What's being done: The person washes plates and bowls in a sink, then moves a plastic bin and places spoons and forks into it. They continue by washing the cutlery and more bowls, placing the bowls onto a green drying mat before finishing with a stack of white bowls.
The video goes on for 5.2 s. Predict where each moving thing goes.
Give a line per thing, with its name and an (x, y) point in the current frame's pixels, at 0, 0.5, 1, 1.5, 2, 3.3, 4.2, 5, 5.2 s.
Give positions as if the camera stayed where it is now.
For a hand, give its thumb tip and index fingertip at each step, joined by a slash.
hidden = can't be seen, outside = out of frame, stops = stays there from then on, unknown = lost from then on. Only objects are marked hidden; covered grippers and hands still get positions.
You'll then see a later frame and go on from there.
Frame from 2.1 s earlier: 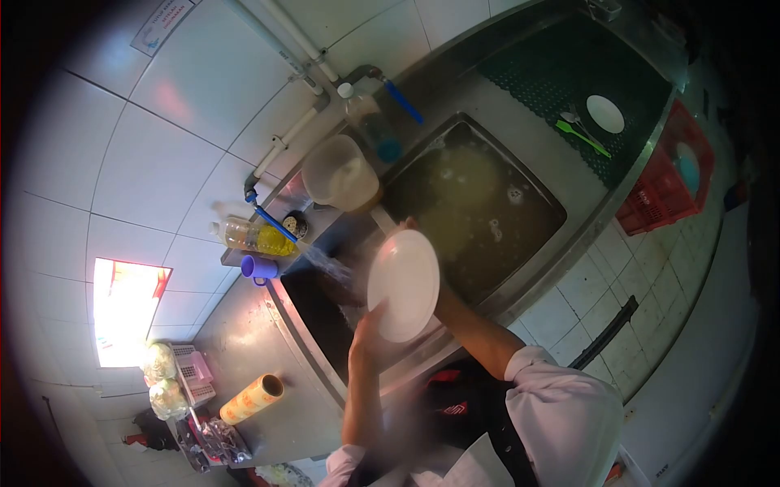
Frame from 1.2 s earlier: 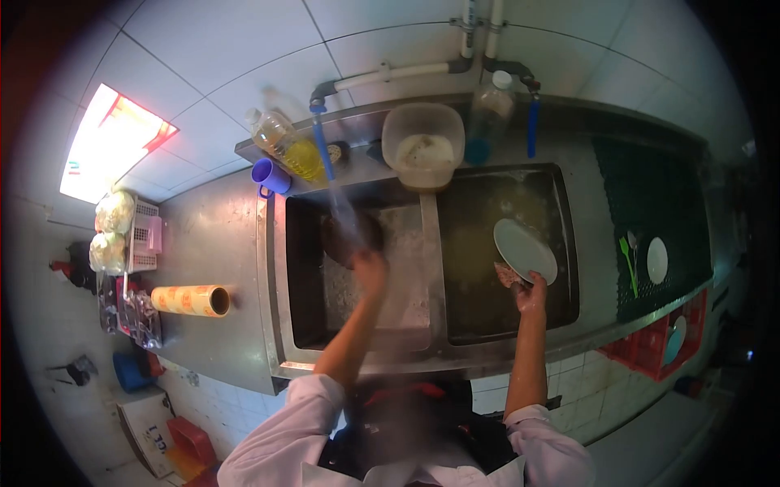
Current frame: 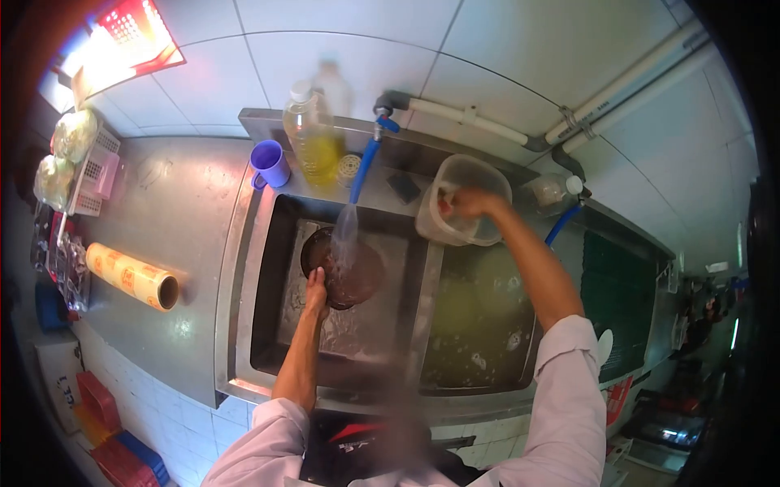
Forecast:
yellow sponge: (446, 202) (454, 201) (469, 206) (317, 312) (316, 327) (376, 301) hidden (473, 193) (447, 215)
dark brown dish: (351, 272) (368, 269) (334, 278) (347, 304) (334, 300) (360, 312) (472, 357) hidden hidden
dark brown dish: (316, 250) (316, 250) (316, 250) (316, 250) (316, 250) (316, 250) (316, 250) (337, 256) (356, 270)
left hand: (318, 267)/(318, 263) (338, 270)/(339, 268) (314, 276)/(306, 268) (311, 306)/(312, 294) (300, 305)/(299, 291) (330, 315)/(339, 314) (342, 294)/(337, 288) (321, 252)/(311, 250) (328, 266)/(326, 266)
right hand: (454, 209)/(453, 208) (459, 208)/(454, 200) (481, 214)/(492, 190) (328, 328)/(323, 315) (320, 341)/(315, 332) (386, 313)/(374, 297) (465, 372)/(459, 365) (482, 203)/(480, 195) (446, 219)/(442, 215)

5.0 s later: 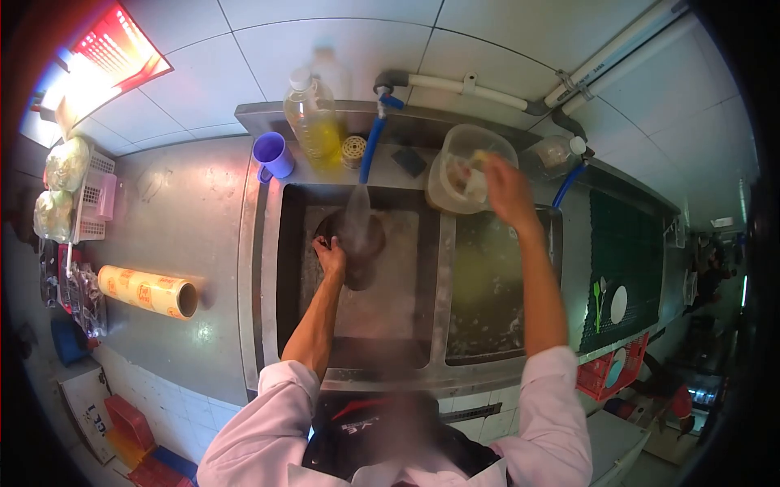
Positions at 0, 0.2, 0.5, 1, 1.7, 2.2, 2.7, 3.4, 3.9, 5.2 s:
yellow sponge: (480, 161) (457, 185) (422, 220) (371, 270) hidden hidden hidden (401, 288) hidden (542, 268)
dark brown dish: (350, 237) (370, 249) (353, 268) (359, 301) (353, 313) (372, 300) (368, 302) (357, 302) (358, 304) hidden
left hand: (334, 236)/(324, 235) (343, 249)/(340, 249) (337, 265)/(327, 256) (337, 290)/(328, 277) (328, 306)/(319, 292) (333, 291)/(349, 294) (335, 294)/(339, 287) (338, 296)/(352, 294) (346, 299)/(347, 284) (340, 256)/(329, 254)
right hand: (490, 169)/(486, 162) (455, 189)/(450, 185) (460, 171)/(453, 163) (369, 262)/(377, 256) (369, 312)/(366, 306) (348, 337)/(344, 331) (366, 326)/(360, 313) (415, 294)/(399, 288) (386, 318)/(371, 305) (559, 267)/(545, 250)

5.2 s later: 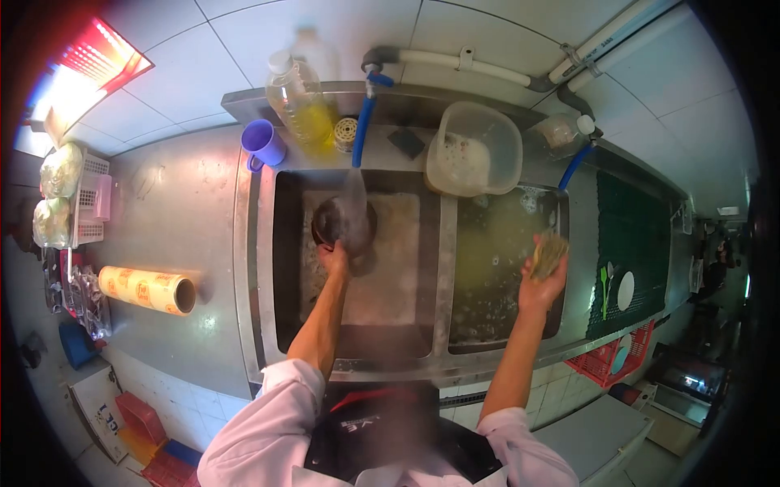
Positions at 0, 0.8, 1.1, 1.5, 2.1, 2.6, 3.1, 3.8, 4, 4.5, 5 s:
yellow sponge: (548, 254) (460, 157) (435, 196) (398, 230) (352, 272) (401, 259) (369, 279) (449, 338) (498, 338) (556, 243) (487, 243)
dark brown dish: (344, 224) (342, 229) (345, 260) (357, 272) (359, 273) (350, 250) (345, 243) (468, 290) (505, 304) hidden hidden
left hand: (339, 242)/(328, 241) (323, 249)/(305, 244) (318, 264)/(308, 257) (325, 285)/(320, 272) (325, 287)/(321, 273) (317, 267)/(326, 263) (335, 258)/(342, 253) (397, 295)/(400, 289) (353, 257)/(358, 259) (351, 236)/(352, 240) (331, 234)/(312, 229)
right hand: (566, 254)/(551, 236) (456, 163)/(451, 149) (438, 192)/(435, 183) (342, 298)/(341, 285) (357, 285)/(350, 276) (396, 274)/(394, 259) (377, 291)/(362, 273) (466, 325)/(459, 314) (512, 322)/(502, 314) (573, 245)/(560, 232) (439, 172)/(437, 165)

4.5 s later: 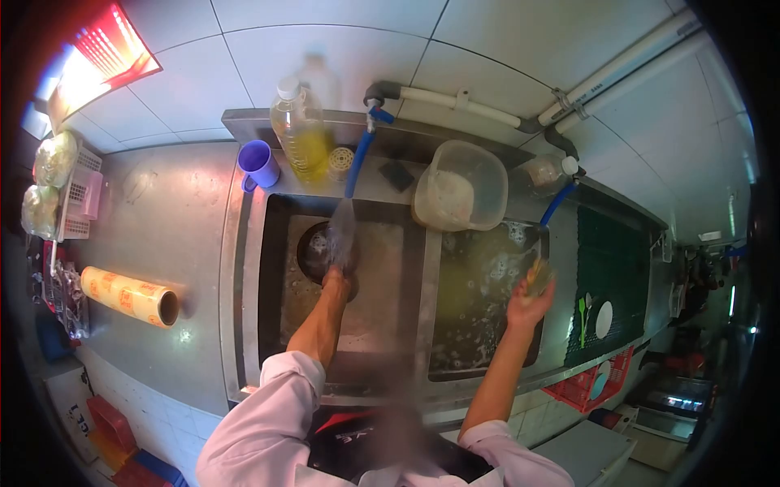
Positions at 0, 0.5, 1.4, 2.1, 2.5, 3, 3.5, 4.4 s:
yellow sponge: (536, 276) (470, 276) (346, 270) (353, 290) (357, 302) (345, 301) (412, 323) (478, 340)
dark brown dish: (327, 252) (325, 252) (348, 305) (346, 307) (336, 312) (354, 312) (343, 287) hidden
dark brown dish: hidden hidden (319, 266) (319, 266) hidden hidden hidden (329, 249)
left hand: (335, 263)/(335, 267) (318, 260)/(299, 254) (332, 309)/(320, 291) (318, 311)/(310, 291) (305, 312)/(295, 299) (341, 308)/(348, 300) (317, 297)/(309, 293) (328, 273)/(325, 275)
right hand: (552, 278)/(540, 266) (426, 206)/(425, 199) (343, 278)/(345, 279) (354, 320)/(353, 314) (367, 317)/(364, 311) (376, 302)/(352, 296) (376, 329)/(361, 309) (488, 340)/(480, 336)

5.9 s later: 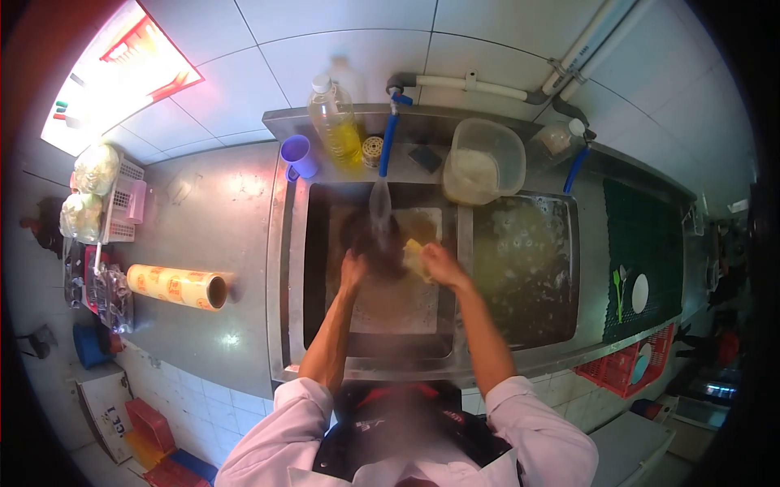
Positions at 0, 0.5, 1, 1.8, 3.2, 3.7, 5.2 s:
yellow sponge: (416, 257) (387, 283) (381, 278) (381, 275) (541, 276) hidden hidden
dark brown dish: (377, 248) (380, 285) (394, 295) (393, 311) hidden hidden hidden
dark brown dish: hidden (369, 240) (369, 240) hidden (370, 235) (398, 245) (398, 247)
left hand: (362, 255)/(356, 246) (360, 282)/(351, 271) (363, 288)/(361, 278) (376, 299)/(386, 289) (364, 238)/(350, 232) (387, 236)/(372, 232) (377, 247)/(372, 240)
right hand: (422, 254)/(420, 258) (391, 293)/(384, 288) (389, 287)/(385, 276) (405, 287)/(380, 279) (556, 274)/(541, 266) (476, 177)/(479, 175) (470, 180)/(469, 175)

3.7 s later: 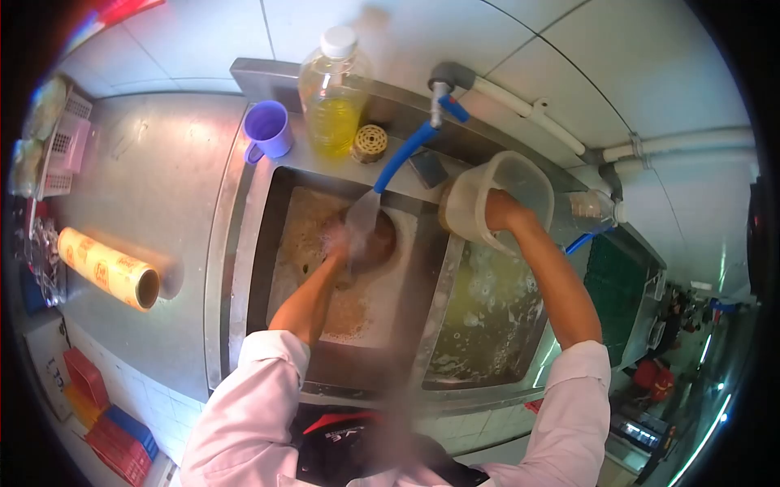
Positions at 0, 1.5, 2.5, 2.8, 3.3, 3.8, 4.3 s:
yellow sponge: hidden hidden (340, 287) (335, 346) (337, 323) (316, 349) (409, 343)
dark brown dish: (360, 239) (362, 247) (342, 305) (327, 308) (328, 309) (323, 302) (329, 295)
left hand: (351, 229)/(336, 220) (340, 249)/(336, 237) (327, 332)/(329, 303) (302, 349)/(306, 317) (298, 348)/(305, 312) (296, 342)/(306, 321) (311, 322)/(314, 309)
right hand: (484, 211)/(486, 208) (474, 210)/(472, 201) (344, 295)/(347, 289) (338, 348)/(335, 340) (332, 341)/(333, 333) (314, 360)/(307, 351) (409, 359)/(409, 336)

